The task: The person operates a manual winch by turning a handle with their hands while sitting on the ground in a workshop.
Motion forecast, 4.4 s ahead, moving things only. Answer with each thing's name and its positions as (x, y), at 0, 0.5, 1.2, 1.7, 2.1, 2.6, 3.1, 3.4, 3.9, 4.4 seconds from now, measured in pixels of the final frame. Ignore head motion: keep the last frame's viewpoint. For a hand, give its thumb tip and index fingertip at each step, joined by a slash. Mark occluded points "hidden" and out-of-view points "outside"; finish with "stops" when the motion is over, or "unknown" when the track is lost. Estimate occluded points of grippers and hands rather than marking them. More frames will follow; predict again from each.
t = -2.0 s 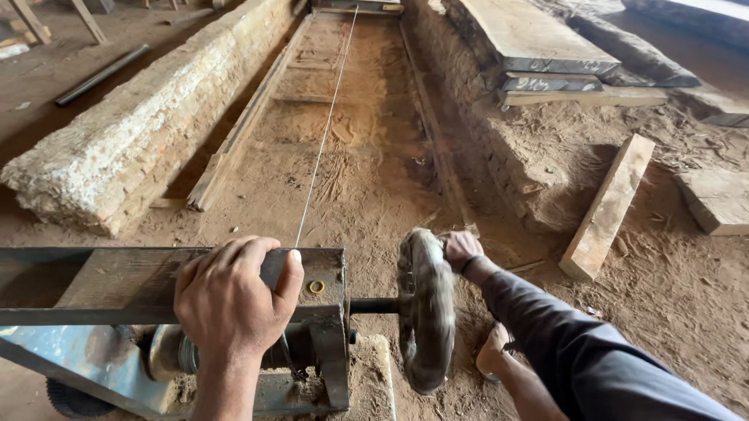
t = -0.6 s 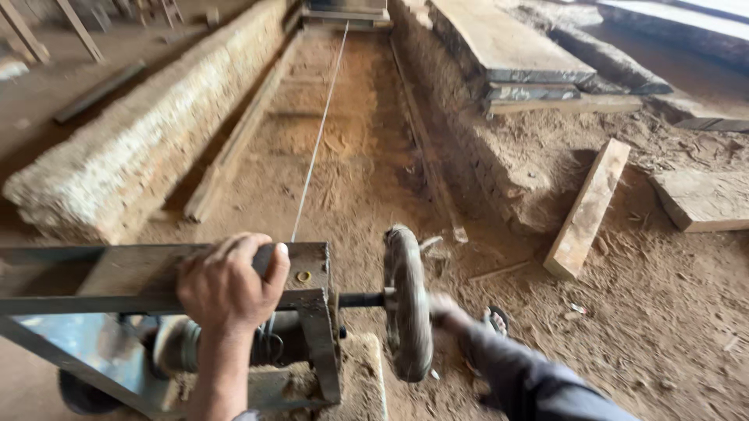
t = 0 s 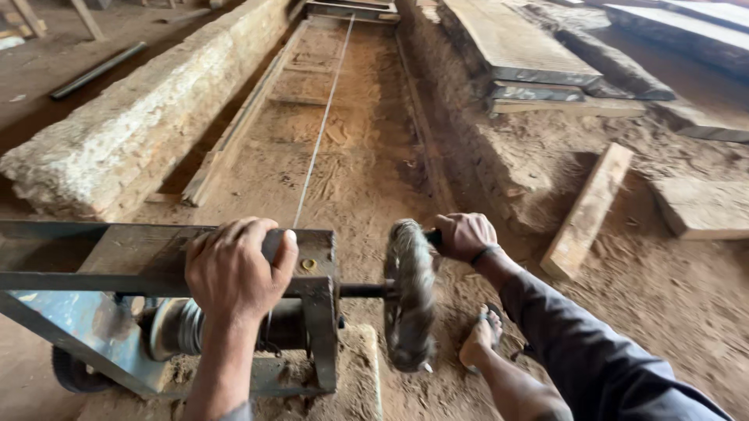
cloth-wrapped winch handwheel with crank handle: (410, 294) (411, 298) (411, 298) (404, 287) (405, 292) (393, 309) (397, 282) (387, 291) (394, 293) (406, 300)
left hand: (287, 233)/(272, 230) (297, 231)/(283, 230) (287, 229)/(274, 225) (281, 228)/(271, 227) (279, 228)/(268, 223) (281, 258)/(268, 247) (416, 271)/(392, 240) (403, 214)/(391, 213) (416, 262)/(407, 230) (424, 250)/(406, 223)
right hand: (421, 236)/(433, 236) (407, 314)/(418, 319) (427, 232)/(436, 234) (423, 351)/(434, 349) (426, 249)/(448, 250) (415, 327)/(421, 328) (426, 327)/(428, 312) (408, 239)/(409, 228) (405, 329)/(407, 329) (431, 250)/(438, 251)

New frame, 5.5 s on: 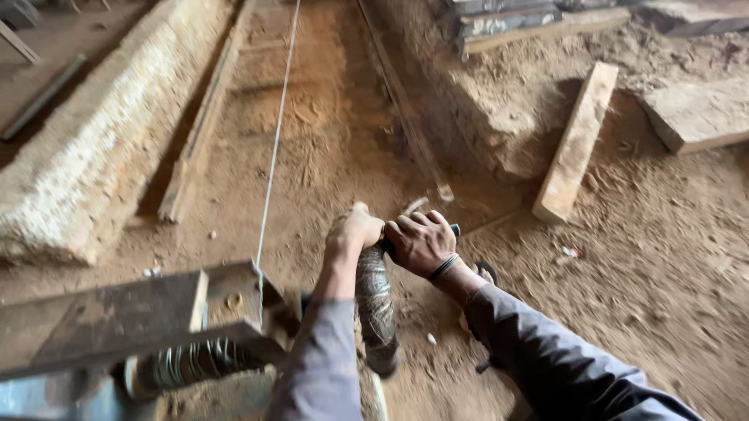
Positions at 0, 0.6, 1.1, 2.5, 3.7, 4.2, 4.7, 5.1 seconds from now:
cloth-wrapped winch handwheel with crank handle: (374, 298) (372, 293) (379, 275) (387, 289) (385, 286) (373, 294) (377, 279) (383, 305)
left hand: (376, 224)/(364, 211) (390, 271)/(353, 241) (401, 285)/(356, 254) (388, 267)/(355, 240) (381, 263)/(353, 237) (381, 283)/(346, 252) (392, 285)/(353, 253) (388, 281)/(351, 252)
right hand: (388, 240)/(392, 232) (403, 349)/(409, 345) (397, 220)/(406, 217) (396, 240)/(401, 233) (398, 237)/(399, 231) (409, 356)/(415, 349) (391, 220)/(399, 216) (414, 337)/(420, 333)

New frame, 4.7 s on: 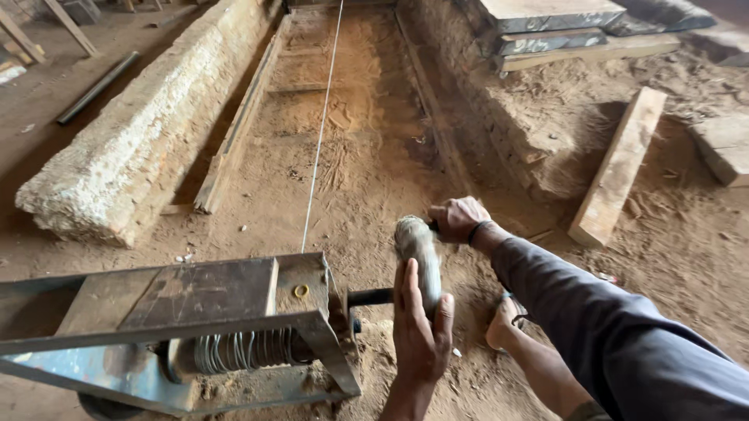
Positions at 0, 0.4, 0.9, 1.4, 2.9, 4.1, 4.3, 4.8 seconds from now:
cloth-wrapped winch handwheel with crank handle: (421, 288) (423, 314) (421, 293) (417, 297) (410, 300) (404, 290) (408, 294) (406, 297)
left hand: (447, 298)/(408, 262) (443, 293)/(404, 260) (447, 305)/(403, 272) (447, 303)/(401, 267) (443, 318)/(398, 277) (438, 315)/(394, 274) (439, 296)/(401, 261) (434, 304)/(396, 262)
right hand: (432, 229)/(440, 225) (446, 348)/(452, 344) (442, 263)/(457, 264) (423, 276)/(433, 277) (444, 341)/(458, 339) (448, 357)/(457, 352) (447, 306)/(457, 305) (422, 262)/(429, 268)

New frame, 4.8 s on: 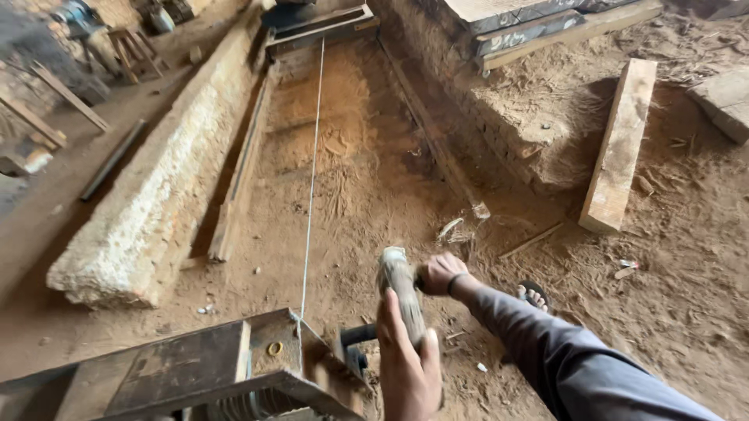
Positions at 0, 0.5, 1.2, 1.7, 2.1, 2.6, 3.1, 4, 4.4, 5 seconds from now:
cloth-wrapped winch handwheel with crank handle: (405, 316) (395, 317) (403, 315) (392, 319) (409, 294) (395, 298) (406, 304) (395, 307) (407, 308) (391, 310)
left hand: (425, 324)/(382, 286) (434, 355)/(385, 315) (432, 345)/(380, 300) (428, 346)/(377, 308) (440, 351)/(382, 299) (426, 331)/(374, 292) (384, 198)/(375, 194) (435, 346)/(382, 305) (432, 323)/(380, 288) (423, 331)/(378, 294)
right hand: (421, 275)/(430, 280) (436, 338)/(448, 335) (421, 308)/(428, 305) (429, 321)/(451, 318) (414, 241)/(424, 236) (448, 355)/(452, 344) (412, 250)/(408, 234) (408, 257)/(421, 253) (426, 275)/(430, 276) (418, 285)/(444, 303)

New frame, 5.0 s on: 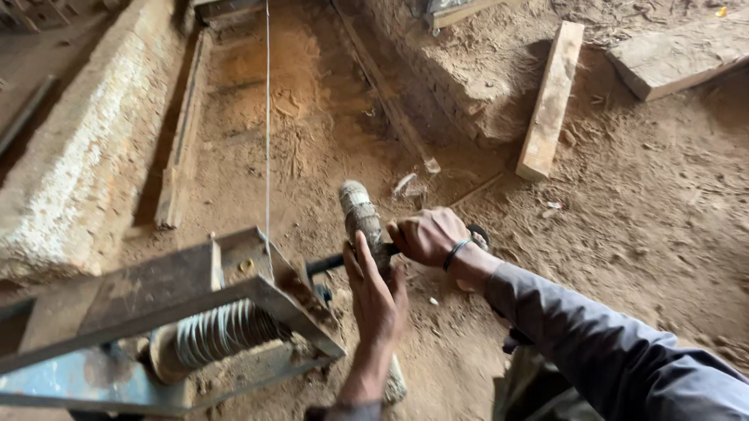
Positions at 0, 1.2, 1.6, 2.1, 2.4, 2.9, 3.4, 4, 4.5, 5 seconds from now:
left hand: (398, 261)/(357, 234) (402, 268)/(352, 235) (408, 259)/(356, 229) (404, 260)/(353, 231) (407, 264)/(356, 233) (408, 265)/(351, 232) (405, 264)/(349, 236) (394, 251)/(349, 224) (367, 199)/(339, 172) (363, 190)/(344, 177)
right hand: (391, 226)/(415, 242) (376, 182)/(398, 195) (380, 187)/(391, 190) (416, 290)/(435, 293) (385, 190)/(406, 197) (402, 241)/(415, 247) (391, 215)/(412, 225) (414, 280)/(421, 275) (395, 271)/(402, 261) (386, 248)/(397, 243)

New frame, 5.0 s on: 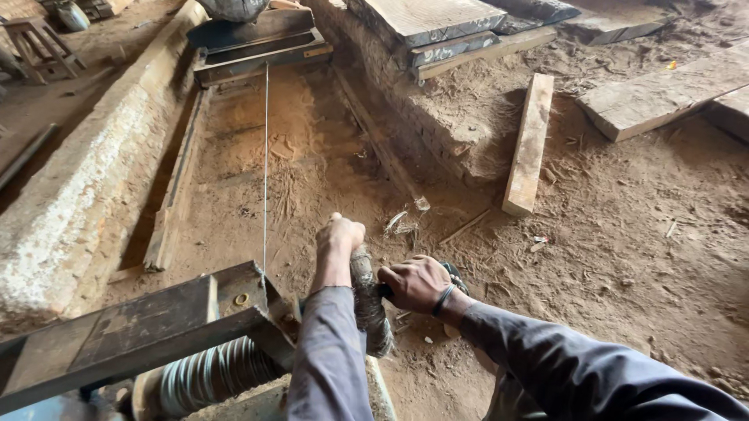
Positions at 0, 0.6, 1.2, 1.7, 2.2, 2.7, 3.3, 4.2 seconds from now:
cloth-wrapped winch handwheel with crank handle: (367, 292) (356, 295) (368, 290) (366, 280) (352, 289) (375, 285) (365, 279) (384, 286)
left hand: (354, 231)/(335, 219) (356, 226)/(330, 216) (424, 366)/(369, 325) (385, 285)/(351, 262) (363, 201)/(330, 183) (406, 328)/(354, 288) (392, 310)/(338, 278) (354, 325)/(326, 298)
right hand: (377, 288)/(388, 282) (349, 242)/(365, 232) (361, 235)/(367, 229) (373, 261)/(379, 253) (385, 327)/(387, 322) (380, 266)/(383, 260) (357, 231)/(361, 224) (370, 242)/(376, 239)

